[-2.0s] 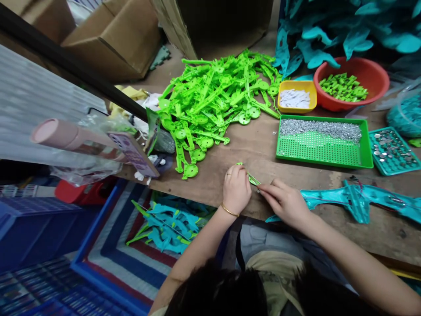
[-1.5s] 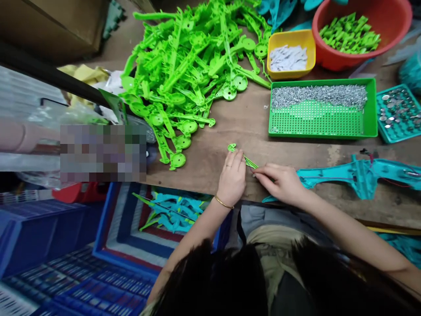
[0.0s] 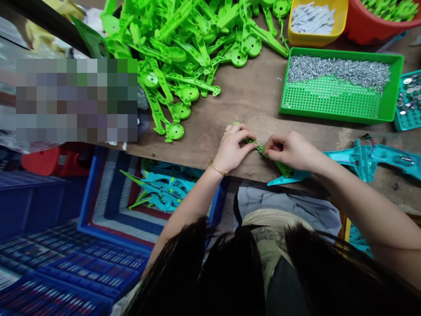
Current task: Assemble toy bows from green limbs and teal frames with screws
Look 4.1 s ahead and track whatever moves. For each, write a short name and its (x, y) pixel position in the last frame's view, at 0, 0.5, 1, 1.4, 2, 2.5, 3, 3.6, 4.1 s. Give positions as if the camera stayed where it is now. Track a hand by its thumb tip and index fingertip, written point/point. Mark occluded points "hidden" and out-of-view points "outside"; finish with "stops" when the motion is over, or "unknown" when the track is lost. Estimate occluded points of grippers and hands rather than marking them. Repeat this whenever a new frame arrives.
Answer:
teal bow frame: (365, 158) (365, 158) (365, 158) (365, 158) (365, 158) (365, 158) (365, 158) (372, 151) (375, 150)
left hand: (257, 144)/(255, 140) (257, 145)/(255, 142) (256, 147)/(253, 146) (255, 147)/(252, 146) (255, 147)/(252, 145) (267, 168)/(274, 161) (266, 170)/(274, 162) (299, 174)/(296, 159) (309, 176)/(306, 159)
right hand: (268, 152)/(268, 155) (270, 152)/(271, 155) (270, 152)/(270, 156) (269, 155)/(270, 159) (275, 161)/(275, 162) (287, 161)/(288, 163) (296, 156)/(296, 159) (305, 159)/(304, 162) (319, 154)/(314, 156)

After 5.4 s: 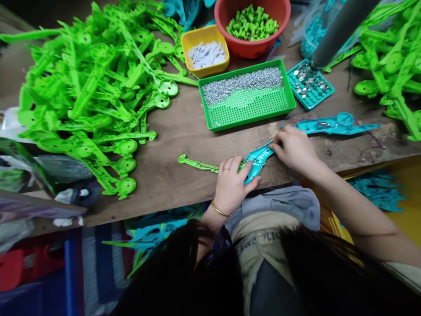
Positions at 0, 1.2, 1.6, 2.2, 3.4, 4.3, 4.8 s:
green plastic limb half: (210, 168) (217, 160) (217, 160) (222, 165) (215, 165) stops
right hand: (272, 143)/(275, 145) outside unknown

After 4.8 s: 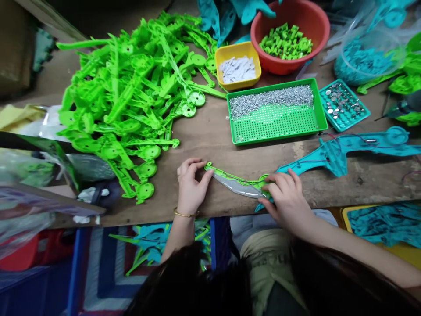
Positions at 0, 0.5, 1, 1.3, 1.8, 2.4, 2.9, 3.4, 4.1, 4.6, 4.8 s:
green plastic limb half: (238, 180) (239, 181) (238, 180) (238, 179) (234, 198) (234, 198) (234, 198) hidden hidden hidden hidden
clear curved plastic insert: (237, 187) (238, 187) (236, 186) (237, 184) (236, 196) (236, 196) (236, 196) (238, 193) (232, 185) (226, 180) (232, 186)
green plastic limb cover: (208, 90) (208, 90) (212, 92) (189, 100) (131, 124) (235, 168) (242, 180) (243, 181) (232, 178) (225, 178) (226, 183)
left hand: (212, 170)/(208, 165) (211, 169)/(208, 164) (207, 92)/(214, 90) (187, 97)/(195, 97) (96, 114)/(93, 105) (199, 171)/(199, 158) (209, 163)/(209, 165) (215, 164)/(209, 167) (244, 182)/(229, 175) (243, 183)/(226, 177) (220, 177)/(213, 170)
right hand: (261, 197)/(264, 190) (257, 190)/(258, 179) (257, 188)/(256, 178) (257, 188)/(256, 176) (263, 178)/(259, 162) (261, 195)/(253, 176) (267, 197)/(258, 181) (267, 197)/(258, 182) (250, 193)/(258, 180) (240, 193)/(254, 185) (243, 197)/(256, 187)

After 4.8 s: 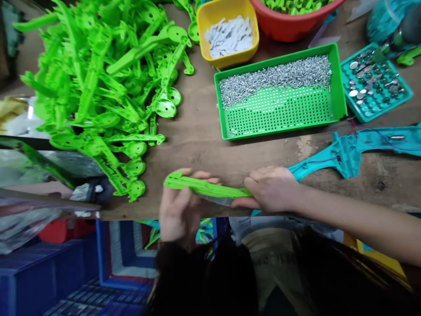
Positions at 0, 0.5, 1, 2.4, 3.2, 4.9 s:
teal bow frame: (345, 153) (354, 162) (343, 162) (382, 216) (382, 206) (318, 207)
clear curved plastic insert: (214, 200) hidden hidden hidden (221, 215) (200, 201)
green plastic limb cover: (212, 190) (207, 187) (219, 195) (218, 206) (223, 190) (204, 187)
left hand: (202, 186)/(196, 174) (181, 188)/(177, 180) (242, 205)/(233, 194) (239, 222)/(232, 206) (279, 223)/(269, 202) (301, 204)/(296, 183)
right hand: (233, 205)/(251, 189) (204, 198)/(207, 192) (246, 208)/(246, 203) (238, 221)/(235, 212) (243, 184)/(250, 170) unknown

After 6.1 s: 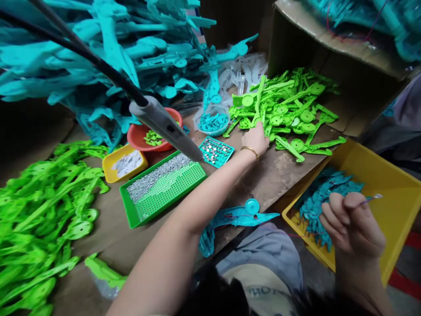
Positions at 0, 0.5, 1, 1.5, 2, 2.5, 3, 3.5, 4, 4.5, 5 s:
teal bow frame: (210, 226) (210, 226) (210, 226) (205, 241) (201, 242) (197, 223) stops
green plastic limb half: (259, 105) (275, 192) (284, 182) (260, 188) (254, 185) (253, 185) (253, 185) (253, 185) (257, 175) (258, 176) (255, 180)
left hand: (267, 135)/(262, 125) (288, 172)/(280, 169) (264, 220)/(269, 196) (254, 212)/(256, 193) (246, 206)/(249, 192) (262, 203)/(263, 198) (256, 184)/(254, 187) (250, 174)/(250, 178) (256, 182)/(256, 181) (257, 183)/(256, 183) (251, 182)/(251, 175)
right hand: (354, 205)/(349, 206) (277, 207)/(281, 191) (286, 182)/(276, 184) (268, 211)/(269, 207) (269, 208)/(266, 204) (260, 202)/(255, 196) (261, 209)/(259, 204) (267, 181)/(268, 177) (261, 163)/(262, 165) (260, 168)/(259, 169) (266, 174)/(259, 166)

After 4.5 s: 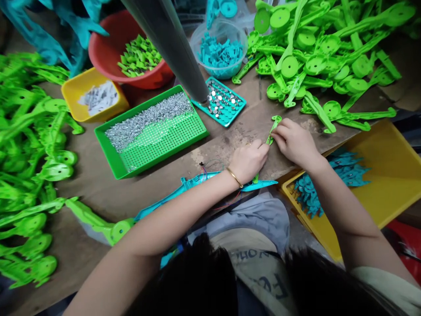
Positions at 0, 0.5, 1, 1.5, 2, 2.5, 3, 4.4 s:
green plastic limb half: (268, 143) (265, 148) (265, 148) (266, 144) (262, 152) stops
left hand: (266, 151)/(263, 152) (260, 149)/(260, 141) (267, 145)/(271, 145) (265, 152)/(267, 149) (259, 161)/(257, 159) (257, 166)/(257, 162) stops
right hand: (273, 135)/(270, 136) (279, 143)/(271, 132) (271, 148)/(266, 146) (273, 153)/(268, 149) (267, 160)/(262, 157) (269, 159)/(263, 155) (269, 151)/(265, 147) (262, 159)/(259, 158)

